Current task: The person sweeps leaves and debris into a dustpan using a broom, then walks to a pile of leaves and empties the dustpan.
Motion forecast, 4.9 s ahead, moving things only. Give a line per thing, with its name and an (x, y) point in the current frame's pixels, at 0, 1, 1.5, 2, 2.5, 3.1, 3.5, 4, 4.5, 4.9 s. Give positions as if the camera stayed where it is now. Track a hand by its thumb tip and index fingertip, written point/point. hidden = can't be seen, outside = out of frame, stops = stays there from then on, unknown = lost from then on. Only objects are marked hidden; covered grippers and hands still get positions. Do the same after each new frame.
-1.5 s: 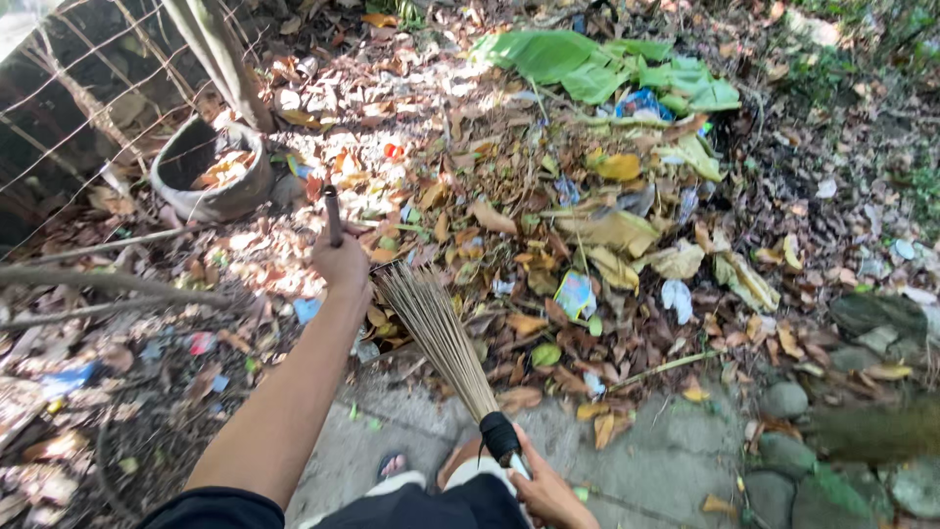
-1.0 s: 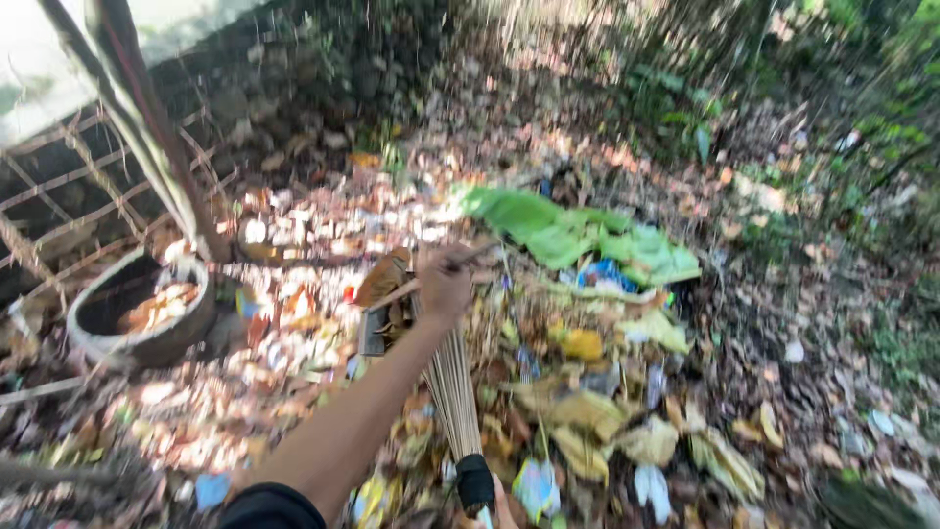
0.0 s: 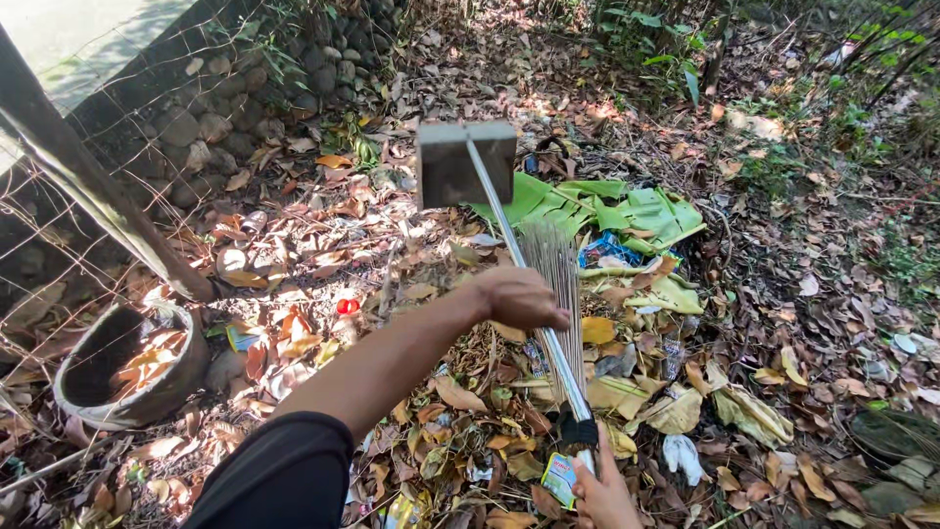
stick broom with metal handle: (567, 360) (546, 340) (494, 433) outside outside outside outside outside hidden hidden
long-handled metal dustpan: (467, 168) (455, 268) (417, 301) outside outside outside outside outside hidden hidden
left hand: (559, 323)/(529, 318) (566, 415)/(570, 423) (526, 421)/(536, 443) outside outside outside outside outside unknown
right hand: (577, 466)/(601, 436) (577, 493)/(601, 448) outside/(551, 521) outside outside outside outside outside unknown

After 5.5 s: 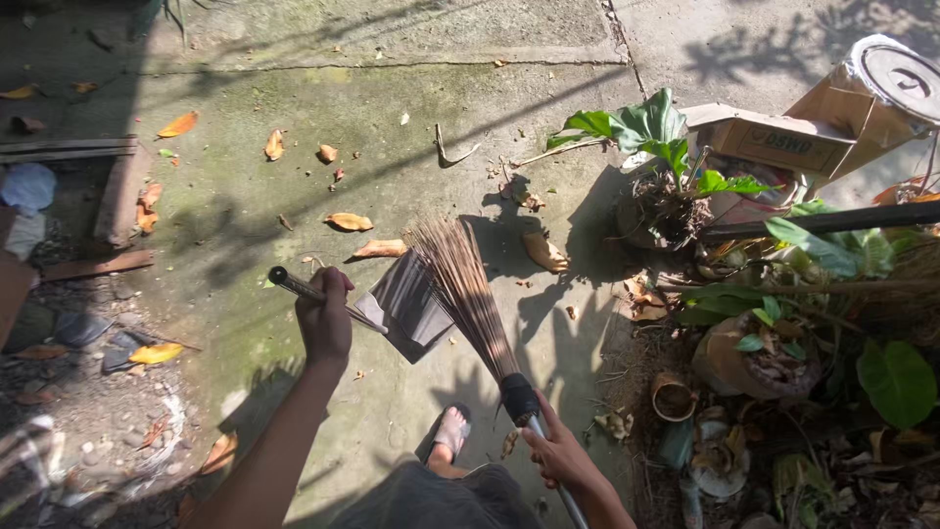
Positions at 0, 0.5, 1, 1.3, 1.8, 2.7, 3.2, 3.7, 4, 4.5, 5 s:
stick broom with metal handle: (491, 345) (488, 118) outside outside outside outside outside outside outside outside outside
long-handled metal dustpan: (404, 309) (426, 71) outside outside outside outside outside outside outside outside outside
left hand: (331, 268)/(348, 291) (386, 22)/(393, 49) outside outside outside outside outside outside outside outside outside
right hand: (525, 433)/(541, 392) (517, 167)/(526, 153) (551, 24)/(562, 24) outside outside outside outside outside outside outside outside

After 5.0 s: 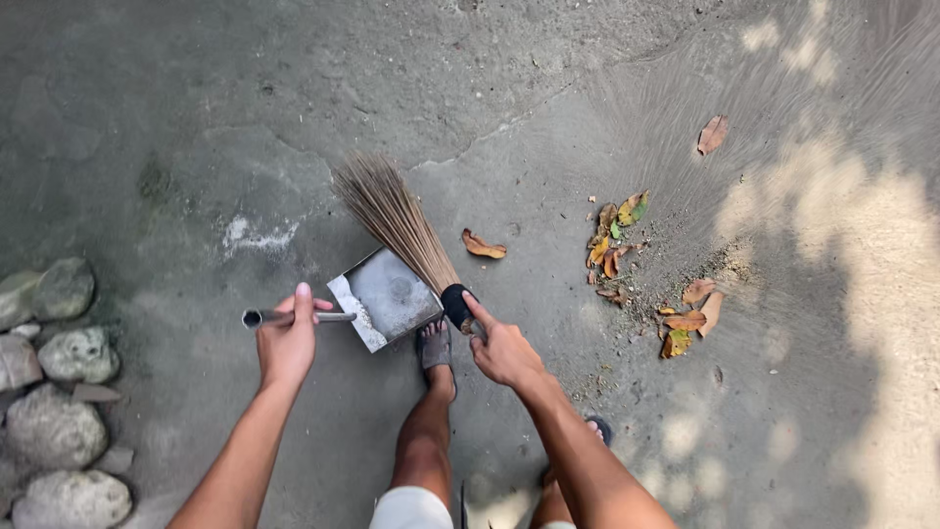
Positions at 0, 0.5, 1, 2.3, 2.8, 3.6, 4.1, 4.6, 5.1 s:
stick broom with metal handle: (430, 264) (517, 267) (529, 245) (789, 71) (683, 220) (696, 246) (870, 284) (697, 308) (813, 264)
long-handled metal dustpan: (385, 298) (376, 263) (402, 241) (687, 2) outside (752, 51) (802, 111) (788, 143) (778, 138)
small pile of dry leaves and grit: (649, 279) (649, 279) (649, 279) (649, 279) (649, 279) (649, 279) (649, 279) (630, 281) (633, 296)
left hand: (303, 289)/(323, 311) (302, 253)/(316, 267) (340, 227)/(342, 250) outside outside (747, 17)/(718, 35) (799, 63)/(762, 77) (778, 79)/(741, 93) (782, 89)/(740, 100)
right hand: (478, 341)/(470, 292) (545, 333)/(551, 298) (553, 325)/(563, 293) (760, 134)/(782, 110) (650, 265)/(682, 251) (664, 290)/(684, 286) (824, 319)/(856, 319) (658, 348)/(682, 341) (770, 297)/(787, 299)

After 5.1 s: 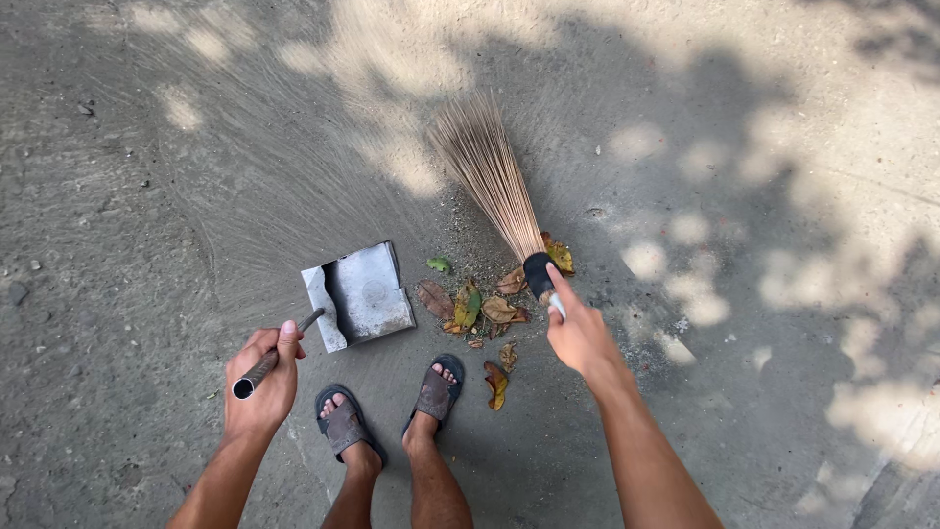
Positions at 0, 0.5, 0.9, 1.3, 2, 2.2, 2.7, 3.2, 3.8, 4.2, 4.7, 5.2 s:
stick broom with metal handle: (519, 232) (528, 413) (687, 510) (592, 502) outside (521, 525) outside (579, 496) (584, 378) (487, 443) (456, 490) (593, 453)
long-handled metal dustpan: (357, 297) (369, 309) (438, 363) (424, 376) (414, 381) (414, 384) (407, 372) (392, 379) (383, 388) (368, 401) (344, 412) (345, 412)
small pile of dry leaves and grit: (489, 297) (489, 297) (489, 297) (489, 297) (489, 297) (489, 297) (489, 297) (489, 297) (488, 311) (433, 337) (371, 385) (383, 418)
curled orange-brown leaf: (496, 385) (496, 385) (496, 385) (496, 385) (496, 385) (496, 385) (453, 372) (366, 331) (360, 333) (358, 334) hidden hidden
left hand: (292, 323)/(301, 352) (285, 330)/(294, 316) (321, 373)/(339, 359) (318, 394)/(337, 381) (331, 386)/(348, 378) (336, 384)/(351, 376) (354, 377)/(367, 371) (317, 396)/(333, 389) (320, 423)/(336, 412) (330, 434)/(350, 424) (327, 433)/(342, 428) (312, 435)/(328, 430)
right hand: (557, 315)/(558, 273) (566, 528)/(571, 473) outside outside outside outside outside outside (604, 459)/(614, 412) outside/(523, 481) outside outside/(628, 505)

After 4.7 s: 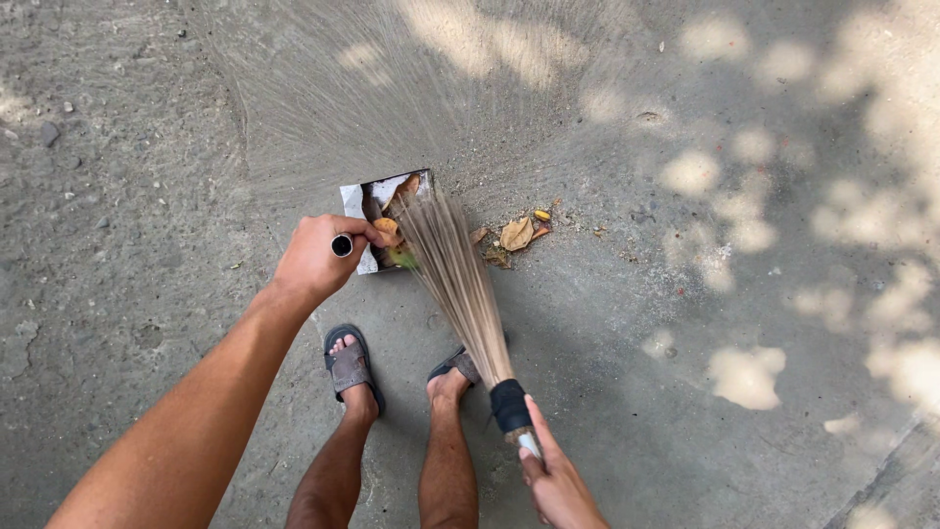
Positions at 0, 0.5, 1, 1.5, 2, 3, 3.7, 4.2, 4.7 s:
stick broom with metal handle: (485, 345) (633, 321) (457, 340) (601, 367) (452, 375) (536, 332) (487, 335) (525, 286) (540, 315)
long-handled metal dustpan: (382, 220) (383, 222) (370, 226) (364, 221) (359, 230) (361, 260) (334, 306) (333, 305) (303, 323)
small pile of dry leaves and grit: (404, 232) (423, 235) (379, 225) (375, 225) (370, 229) (371, 258) (343, 299) (339, 302) (310, 320)
left hand: (363, 238)/(378, 238) (347, 237)/(364, 239) (330, 249)/(351, 250) (318, 253)/(338, 257) (318, 257)/(338, 262) (326, 286)/(346, 281) (320, 326)/(336, 318) (328, 341)/(345, 325) (279, 379)/(298, 365)
right hand: (522, 463)/(531, 406) (645, 418)/(666, 373) (488, 447)/(500, 393) (598, 469)/(625, 429) (461, 501)/(487, 446) (605, 425)/(601, 369) (564, 402)/(548, 352) (585, 366)/(576, 310) (617, 411)/(617, 356)

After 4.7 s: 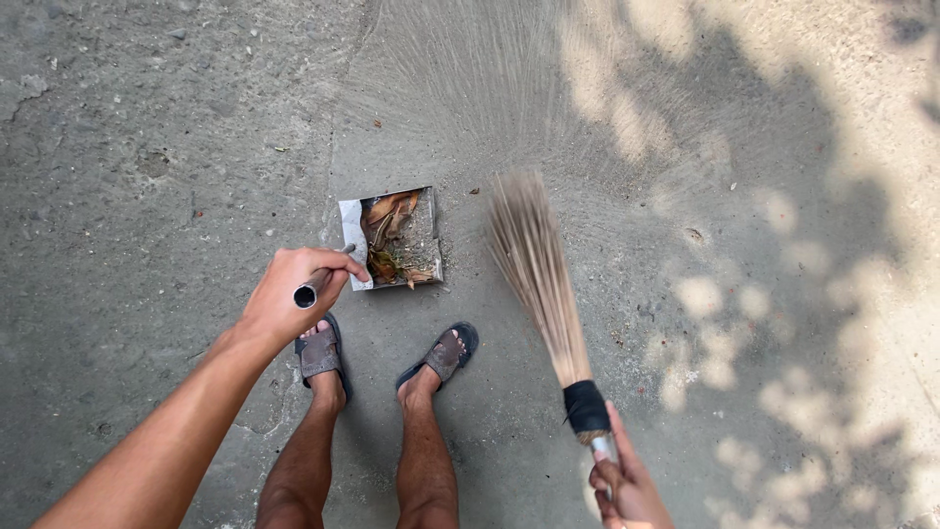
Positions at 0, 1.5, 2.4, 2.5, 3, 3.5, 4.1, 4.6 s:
stick broom with metal handle: (564, 347) (547, 372) (510, 269) (484, 225) (385, 312) (519, 394) (464, 403) (391, 364)
long-handled metal dustpan: (391, 238) (339, 235) (267, 245) (246, 245) (204, 227) (210, 212) (221, 201) (163, 204)
small pile of dry leaves and grit: (395, 240) (345, 234) (272, 246) (251, 245) (209, 226) (217, 210) (228, 201) (164, 202)
left hand: (343, 275)/(364, 272) (296, 279)/(324, 274) (193, 290)/(215, 279) (182, 288)/(204, 276) (181, 266)/(202, 261) (159, 263)/(203, 259) (183, 256)/(212, 252) (132, 257)/(166, 249)
right hand: (596, 462)/(613, 416) (584, 496)/(598, 436) (545, 376)/(566, 323) (527, 318)/(537, 268) (441, 396)/(446, 349) (509, 473)/(532, 429) (477, 497)/(503, 448) (447, 469)/(452, 416)

